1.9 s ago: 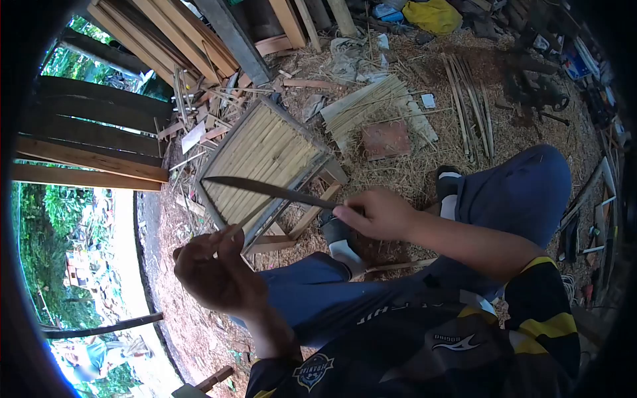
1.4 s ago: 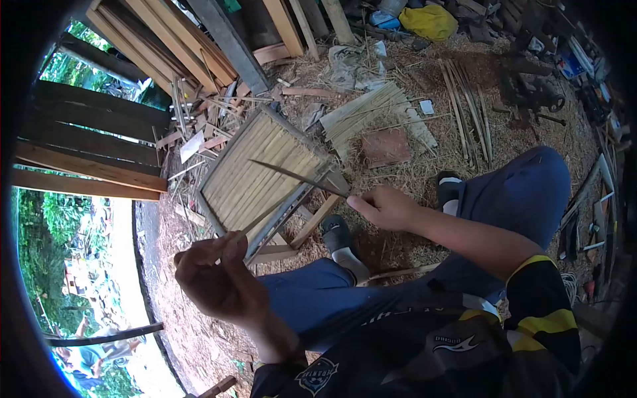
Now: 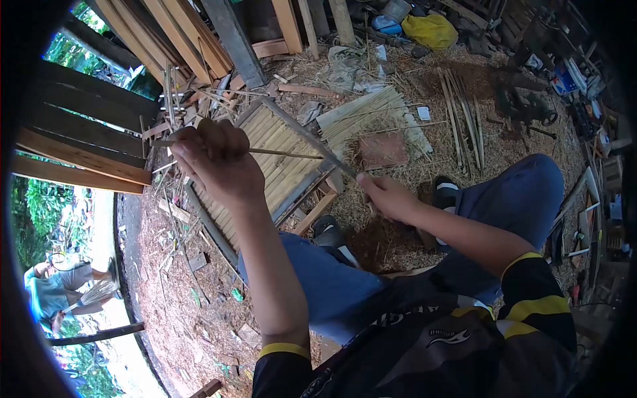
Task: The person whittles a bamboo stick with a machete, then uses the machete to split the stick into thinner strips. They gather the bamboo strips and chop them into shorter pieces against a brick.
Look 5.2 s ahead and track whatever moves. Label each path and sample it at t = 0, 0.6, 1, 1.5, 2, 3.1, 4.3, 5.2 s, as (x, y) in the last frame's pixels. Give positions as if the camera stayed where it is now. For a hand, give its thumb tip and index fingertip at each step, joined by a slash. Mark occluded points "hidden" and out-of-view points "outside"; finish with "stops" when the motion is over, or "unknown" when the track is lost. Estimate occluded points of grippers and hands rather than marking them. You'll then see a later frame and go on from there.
machete with black handle: (338, 164) (337, 162) (343, 165) (326, 168) (334, 170) (313, 185) (330, 178) (326, 190)
thin bamboo stick: (254, 150) (269, 150) (280, 148) (293, 150) (290, 163) (276, 204) (285, 227) (293, 230)
left hand: (172, 146)/(202, 144) (175, 151)/(209, 162) (185, 147)/(220, 159) (199, 148)/(232, 160) (196, 177)/(228, 177) (212, 246)/(240, 221) (228, 283)/(249, 251) (229, 295)/(261, 261)
right hand: (358, 177)/(371, 203) (351, 178)/(370, 202) (362, 179)/(379, 198) (355, 183)/(372, 202) (357, 187)/(371, 203) (348, 201)/(364, 214) (354, 194)/(368, 205) (354, 203)/(368, 212)

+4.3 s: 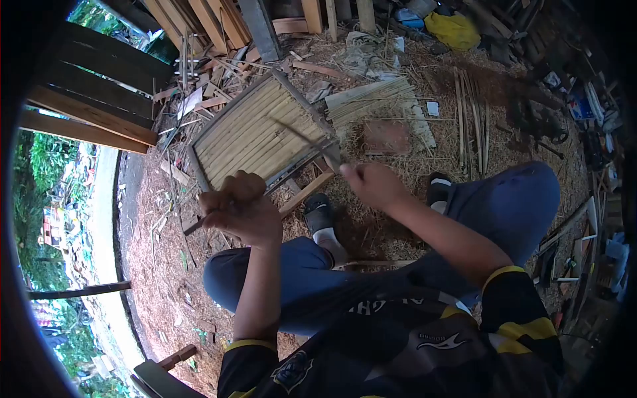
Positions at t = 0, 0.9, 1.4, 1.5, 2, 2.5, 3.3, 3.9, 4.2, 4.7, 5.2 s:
machete with black handle: (323, 151) (317, 161) (334, 147) (317, 158) (324, 159) (342, 146) (335, 147) (340, 144) (357, 118) (427, 77) (459, 62)
thin bamboo stick: (265, 183) (272, 188) (262, 175) (263, 174) (259, 175) (256, 174) (255, 186) (256, 184) (252, 174) (297, 148) (355, 141)
left hand: (201, 228)/(228, 203) (201, 240)/(238, 214) (189, 220)/(222, 196) (194, 218)/(226, 195) (191, 212)/(221, 195) (187, 214)/(218, 192) (197, 223)/(228, 200) (189, 221)/(223, 200) (157, 216)/(179, 207) (186, 185)/(202, 171) (300, 175)/(287, 147)
right hand: (344, 170)/(358, 184) (341, 177)/(356, 190) (353, 169)/(368, 184) (339, 177)/(355, 194) (347, 172)/(364, 189) (359, 163)/(378, 183) (356, 167)/(375, 186) (357, 162)/(380, 180) (366, 141)/(368, 167) (405, 110)/(407, 125) (442, 101)/(446, 119)

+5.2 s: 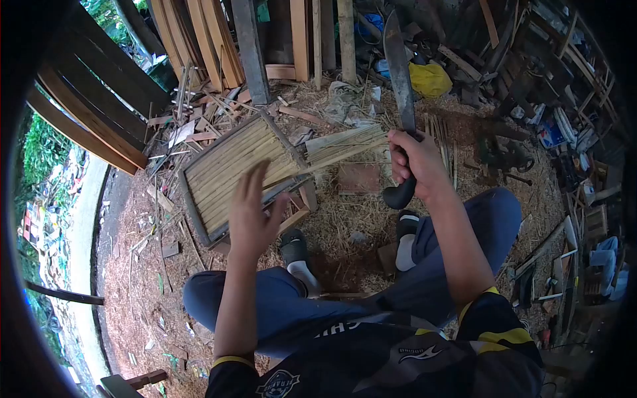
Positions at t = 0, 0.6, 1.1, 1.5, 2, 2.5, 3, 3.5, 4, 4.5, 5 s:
machete with black handle: (404, 101) (354, 106) (326, 133) (315, 156) (329, 81) (337, 91) (313, 120) (323, 114) (360, 54) (367, 48) (337, 84)
thin bamboo stick: (323, 165) (333, 169) (322, 157) (323, 139) (310, 146) (318, 127) (317, 102) (319, 120) (333, 113) (328, 121) (334, 126)
left hand: (279, 189)/(271, 167) (321, 193)/(326, 206) (316, 171)/(324, 185) (318, 165)/(325, 176) (308, 157)/(317, 168) (317, 144)/(324, 153) (317, 135)/(324, 145) (318, 141)/(328, 152) (327, 144)/(336, 158) (324, 143)/(336, 150) (334, 145)/(340, 150)
right hand: (391, 133)/(395, 147) (389, 144)/(405, 155) (351, 162)/(382, 148) (345, 159)/(377, 149) (361, 99)/(390, 99) (361, 97)/(385, 94) (345, 127)/(373, 117) (352, 118)/(375, 112) (379, 76)/(396, 86) (387, 70)/(406, 86) (365, 101)/(392, 107)

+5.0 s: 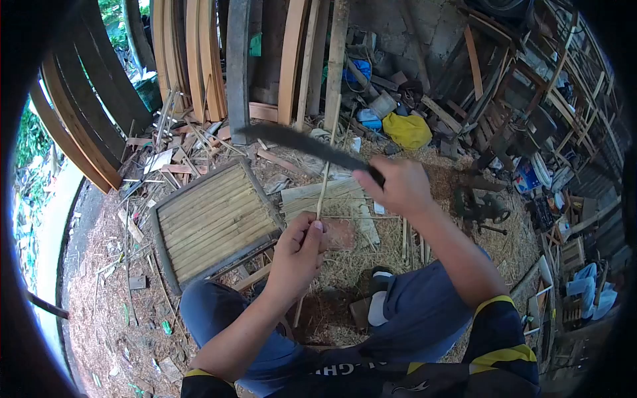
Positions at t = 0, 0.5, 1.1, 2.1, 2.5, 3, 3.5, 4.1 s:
machete with black handle: (326, 152) (326, 202) (366, 143) (336, 227) (324, 230) (320, 234) (318, 237) (309, 229)
thin bamboo stick: (320, 202) (327, 187) (293, 178) (272, 193) (248, 203) (200, 197) (227, 187) (229, 197)
left hand: (320, 223)/(325, 229) (318, 233)/(317, 235) (300, 211)/(316, 210) (270, 197)/(282, 192) (231, 197)/(239, 189) (202, 203)/(201, 192) (230, 200)/(229, 190) (226, 199)/(226, 190)
right hand: (355, 176)/(381, 181) (357, 208)/(382, 198) (385, 163)/(381, 199) (327, 273)/(333, 274) (320, 280)/(329, 278) (318, 274)/(323, 273) (318, 277)/(323, 276) (308, 267)/(314, 269)

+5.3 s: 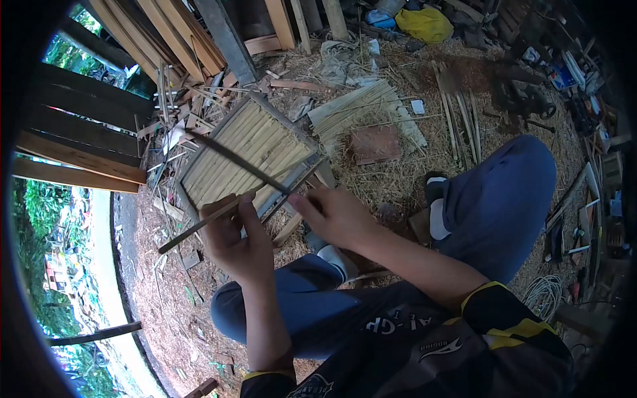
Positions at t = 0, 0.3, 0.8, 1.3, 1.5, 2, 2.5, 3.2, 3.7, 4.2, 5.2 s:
machete with black handle: (264, 177) (268, 170) (273, 166) (280, 164) (292, 154) (291, 162) (304, 152) (305, 153) (296, 160) (323, 155) (328, 159)
thin bamboo stick: (249, 194) (251, 186) (259, 179) (269, 170) (272, 167) (267, 166) (251, 157) (242, 157) (245, 156) (239, 157) (234, 150)
left hand: (240, 201)/(233, 196) (244, 192)/(236, 187) (251, 190)/(243, 184) (259, 178)/(248, 174) (261, 179)/(250, 173) (255, 173)/(245, 168) (254, 156)/(253, 156) (252, 157)/(247, 156) (246, 154)/(244, 150) (241, 155)/(238, 154) (233, 148)/(227, 146)
right hand: (292, 199)/(315, 218) (299, 193)/(320, 211) (306, 189)/(324, 205) (312, 188)/(327, 210) (321, 179)/(334, 200) (323, 184)/(337, 202) (331, 172)/(347, 196) (332, 180)/(343, 201) (328, 179)/(342, 200) (345, 177)/(358, 195) (350, 179)/(364, 195)

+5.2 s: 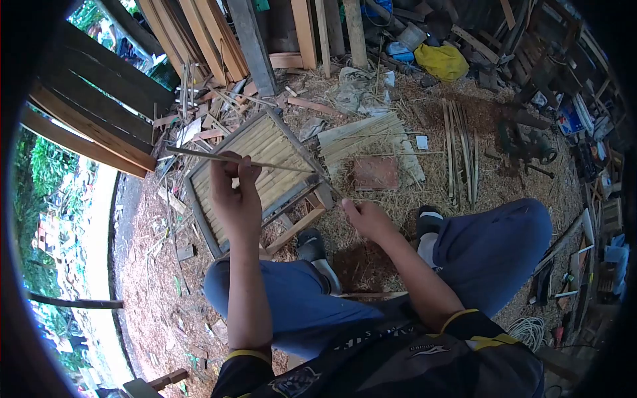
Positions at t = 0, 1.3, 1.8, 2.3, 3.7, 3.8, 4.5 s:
machete with black handle: (326, 181) (326, 183) (310, 182) (309, 183) (307, 185) (306, 184) (300, 184)
right hand: (343, 202)/(355, 219) (341, 201)/(354, 221) (331, 204)/(345, 227) (330, 205)/(345, 227) (327, 206)/(340, 228) (327, 207)/(342, 229) (325, 209)/(346, 232)

